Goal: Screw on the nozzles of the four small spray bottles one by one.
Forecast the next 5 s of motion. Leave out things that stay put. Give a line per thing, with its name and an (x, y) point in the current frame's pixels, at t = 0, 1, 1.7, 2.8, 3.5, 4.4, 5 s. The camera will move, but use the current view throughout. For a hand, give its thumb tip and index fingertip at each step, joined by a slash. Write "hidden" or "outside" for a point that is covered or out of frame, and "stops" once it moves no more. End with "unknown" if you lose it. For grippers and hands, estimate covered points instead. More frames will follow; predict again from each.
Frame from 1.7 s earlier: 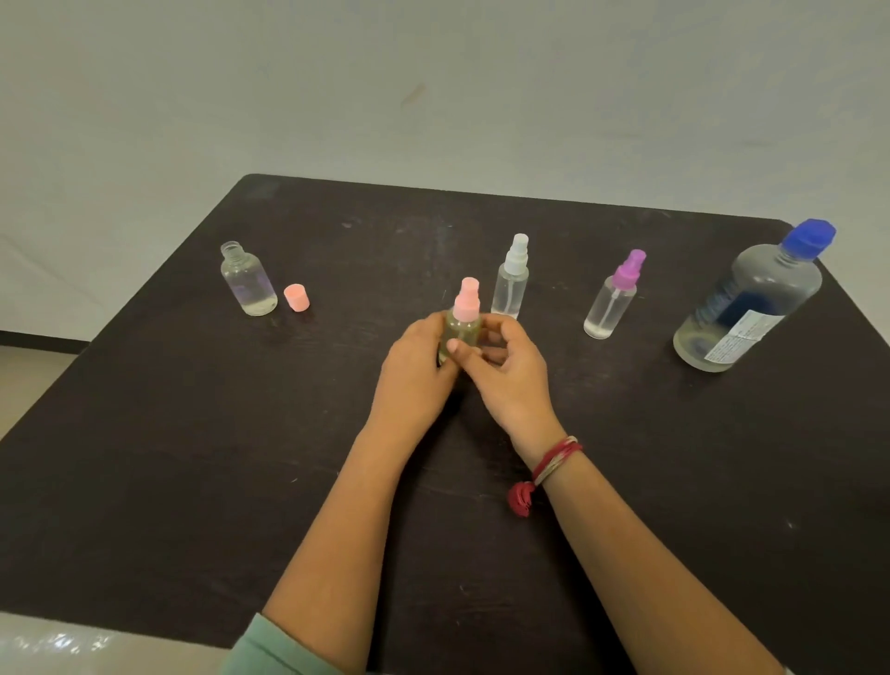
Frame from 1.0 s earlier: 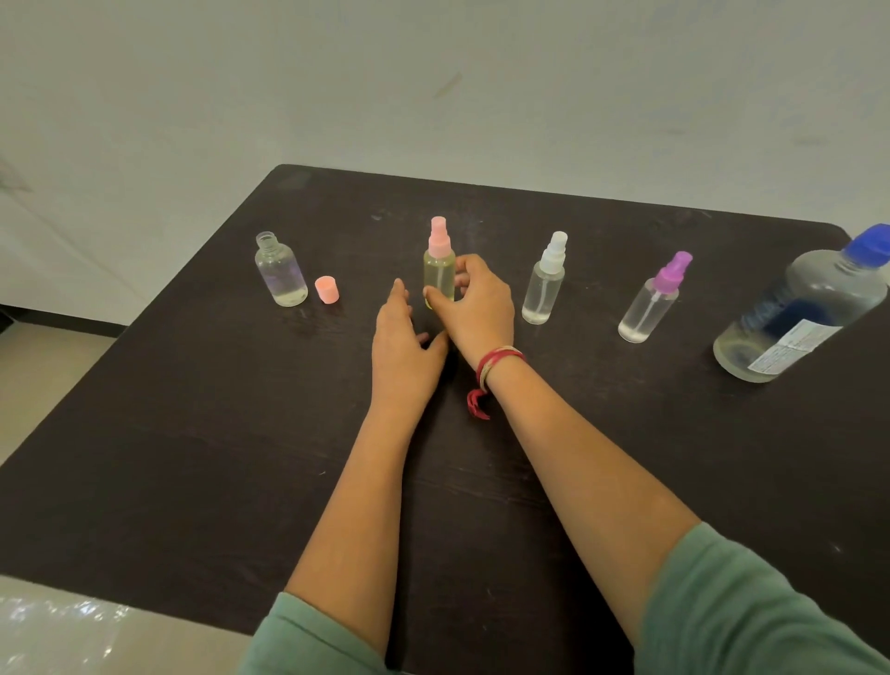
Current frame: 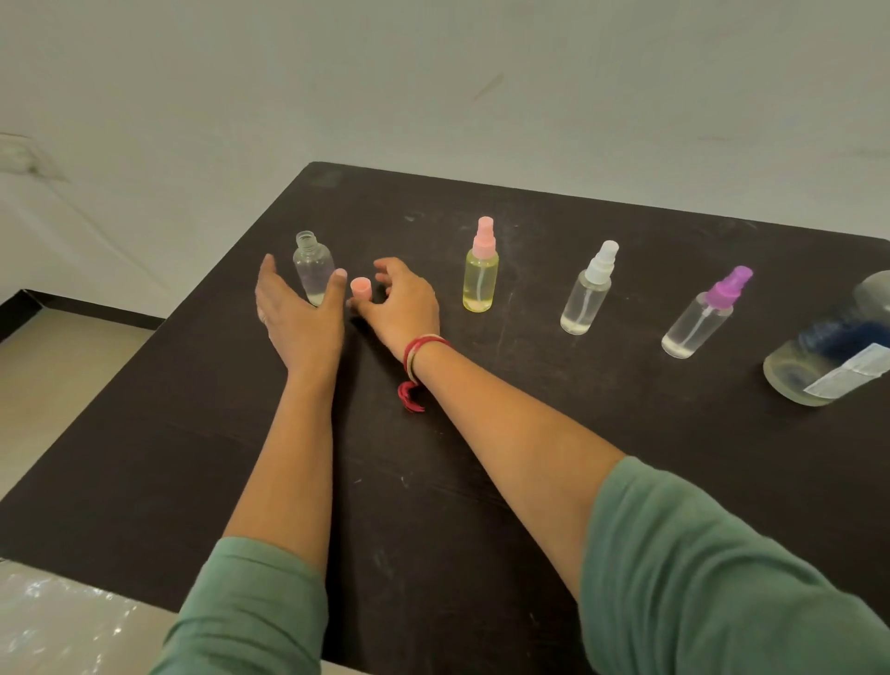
small clear bottle with purple label: (314, 267) (325, 273) (478, 346) (527, 362) stops
pink bottle cap: (362, 288) (461, 350) (542, 342) (559, 317) (537, 328) stops
left hand: (337, 269)/(264, 253) (340, 277)/(304, 269) (487, 360)/(473, 331) (546, 375)/(518, 349) stops
right hand: (349, 292)/(376, 262) (440, 358)/(454, 342) (528, 352)/(552, 343) (557, 316)/(546, 297) (538, 316)/(519, 313) (516, 350)/(526, 267) (525, 341)/(527, 284)

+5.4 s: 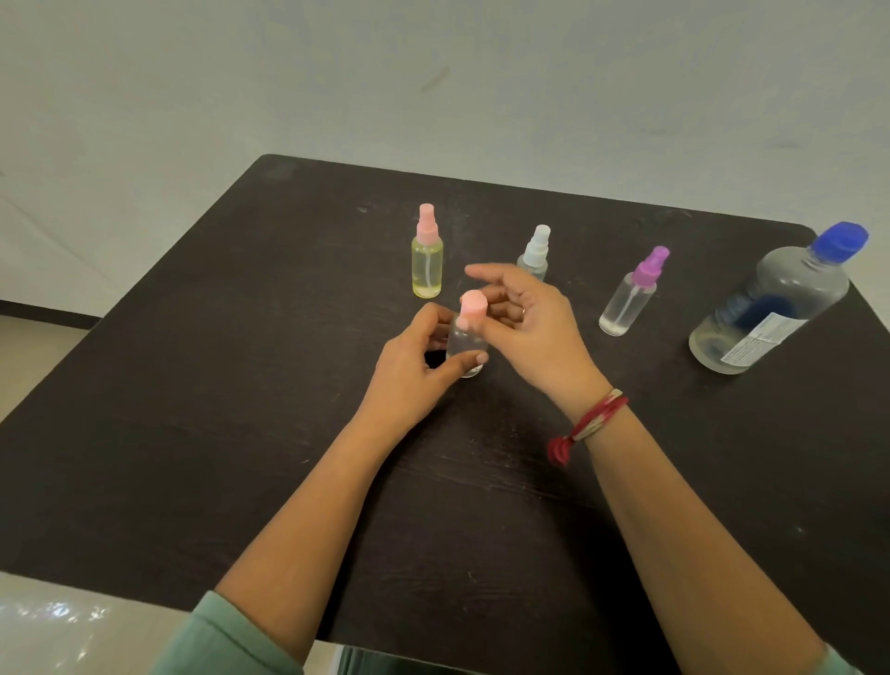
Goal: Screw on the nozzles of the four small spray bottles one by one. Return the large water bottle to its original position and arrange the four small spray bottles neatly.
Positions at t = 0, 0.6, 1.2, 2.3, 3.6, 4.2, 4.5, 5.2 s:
small clear bottle with purple label: (466, 344) (467, 344) (476, 355) (478, 365) (362, 293) (350, 253) (347, 255) (347, 263)
pink bottle cap: (473, 306) (473, 308) (483, 317) (485, 328) (356, 258) (343, 220) stops
left hand: (485, 352)/(462, 328) (482, 351)/(463, 321) (485, 362)/(479, 324) (476, 375)/(485, 334) (380, 294)/(352, 278) (359, 260)/(331, 234) (354, 265)/(328, 240) (548, 352)/(530, 308)
right hand: (459, 320)/(464, 266) (468, 326)/(450, 272) (474, 331)/(456, 298) (478, 347)/(459, 312) (486, 339)/(526, 286) (477, 343)/(510, 296) (482, 342)/(511, 297) (595, 335)/(620, 329)

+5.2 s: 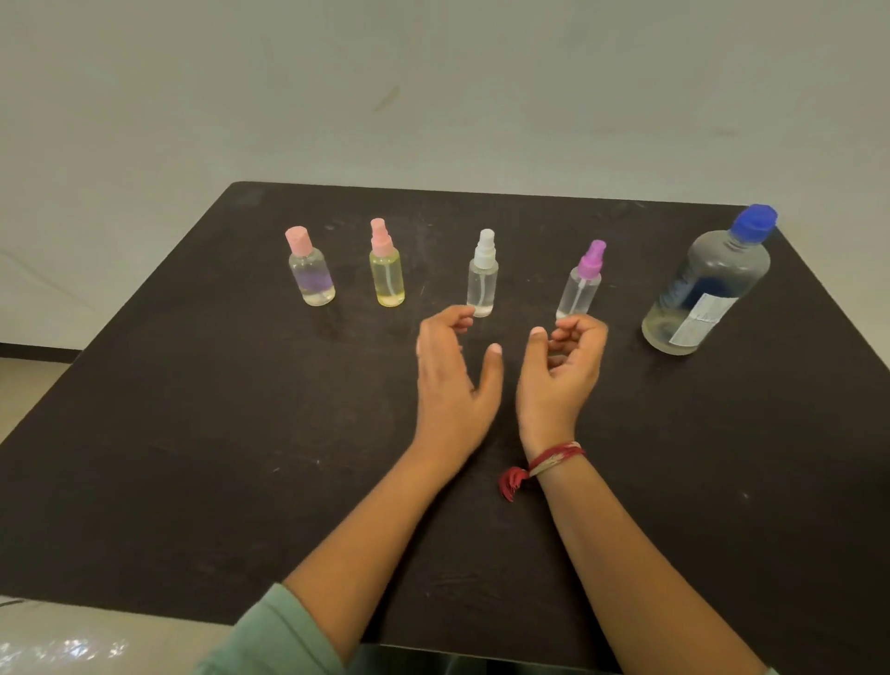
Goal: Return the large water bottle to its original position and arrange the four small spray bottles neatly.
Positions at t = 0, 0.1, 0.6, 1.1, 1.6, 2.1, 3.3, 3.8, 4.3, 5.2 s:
clear spray bottle with purple nozzle: (580, 285) (580, 285) (580, 285) (580, 285) (580, 285) (580, 285) (580, 285) (580, 285) (589, 271) (531, 291)
large water bottle with blue cap: (706, 287) (706, 287) (706, 287) (693, 277) (703, 255) (706, 194) (702, 164) stops
left hand: (495, 346)/(473, 307) (522, 341)/(501, 306) (619, 337)/(608, 305) (652, 336)/(646, 304) (674, 308)/(671, 280) (683, 306)/(666, 265) (674, 299)/(652, 263) (675, 289)/(668, 254) (628, 299)/(625, 272) (518, 312)/(485, 277)
right hand: (540, 326)/(559, 319) (566, 331)/(586, 323) (645, 317)/(754, 295) (637, 310)/(703, 289) (657, 290)/(711, 268) (672, 222)/(717, 207) (672, 194)/(712, 181) (688, 197)/(730, 194) (588, 287)/(585, 271) (509, 318)/(534, 293)

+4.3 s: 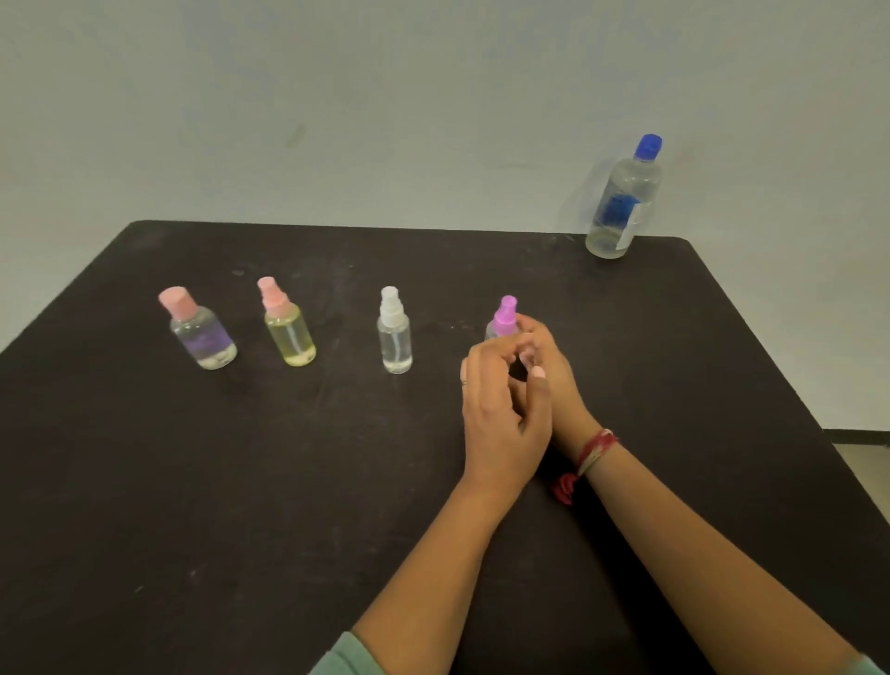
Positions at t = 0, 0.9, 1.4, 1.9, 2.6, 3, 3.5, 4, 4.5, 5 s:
clear spray bottle with white nozzle: (394, 333) (394, 333) (385, 339) (348, 329) (344, 328) (343, 326) (348, 326) (350, 325) (355, 307) (320, 234)
clear spray bottle with purple nozzle: (503, 327) (437, 358) (437, 347) (356, 264) (346, 203) stops
left hand: (535, 367)/(530, 339) (425, 379)/(385, 344) (407, 352)/(388, 336) (376, 343)/(348, 315) (371, 337)/(342, 310) (373, 337)/(344, 308) (374, 337)/(346, 311) (359, 364)/(333, 309) (303, 335)/(229, 303) (301, 325)/(264, 292)
right hand: (506, 342)/(500, 326) (419, 383)/(444, 356) (420, 373)/(445, 341) (352, 291)/(366, 271) (339, 222)/(357, 208) (342, 220)/(363, 208) (361, 256)/(370, 256) (347, 357)/(348, 326) (345, 330)/(363, 306) (313, 251)/(329, 242)

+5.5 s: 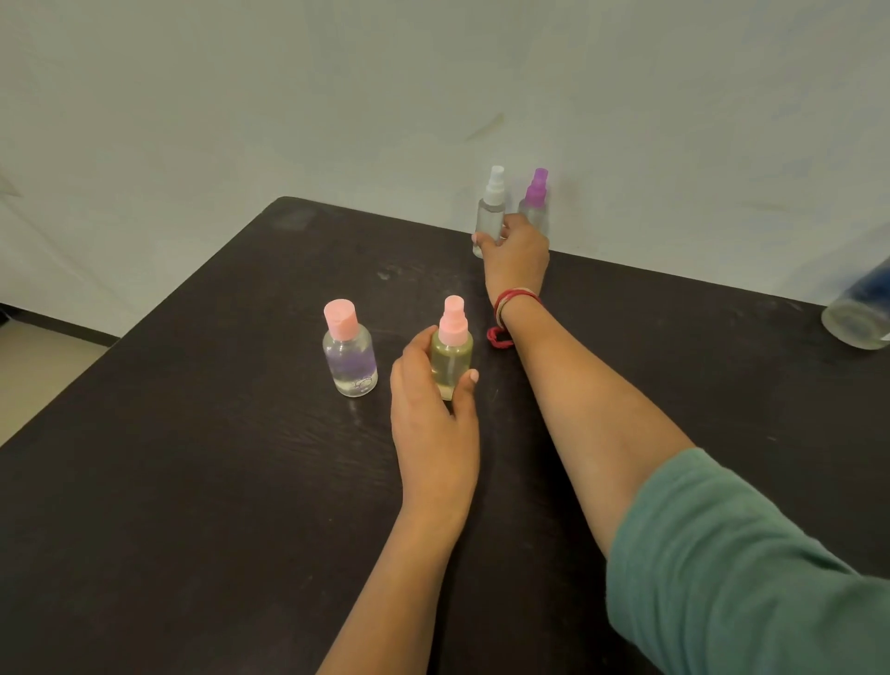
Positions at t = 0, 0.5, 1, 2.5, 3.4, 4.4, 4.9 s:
yellow spray bottle with pink nozzle: (452, 351) (451, 350) (453, 349) (457, 342) (456, 211) stops
left hand: (471, 373)/(438, 326) (472, 371)/(436, 326) (471, 370)/(440, 333) (373, 355)/(280, 315) (384, 348)/(329, 318) (385, 348)/(330, 324) (391, 353)/(340, 329)
right hand: (476, 227)/(494, 224) (484, 226)/(504, 221) (479, 298)/(479, 311) (434, 377)/(460, 345) (441, 233)/(463, 235) (448, 229)/(460, 246) (426, 358)/(426, 345)

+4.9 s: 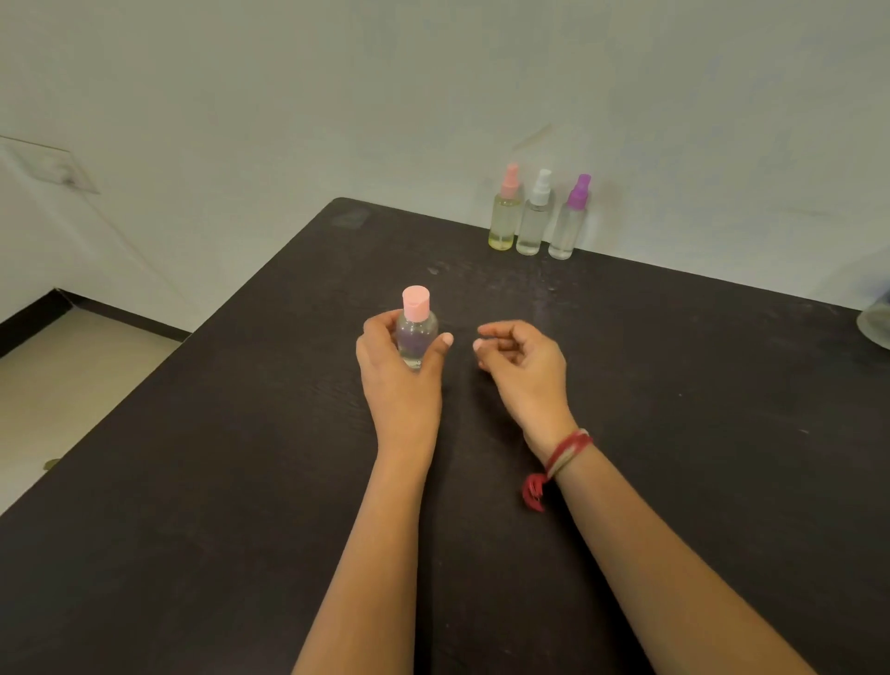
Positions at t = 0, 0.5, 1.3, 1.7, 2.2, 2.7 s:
small clear bottle with purple label: (416, 337) (431, 336) (465, 220) (471, 211) stops
pink bottle cap: (416, 302) (430, 299) (467, 186) (474, 179) stops
left hand: (449, 337)/(405, 314) (453, 348)/(423, 311) (476, 228)/(452, 209) (477, 224)/(461, 203) (476, 226)/(457, 209) (504, 230)/(462, 207)
right hand: (478, 343)/(479, 331) (456, 366)/(448, 337) (485, 333)/(491, 309) (489, 331)/(497, 306) (494, 326)/(501, 303) (569, 257)/(604, 243)

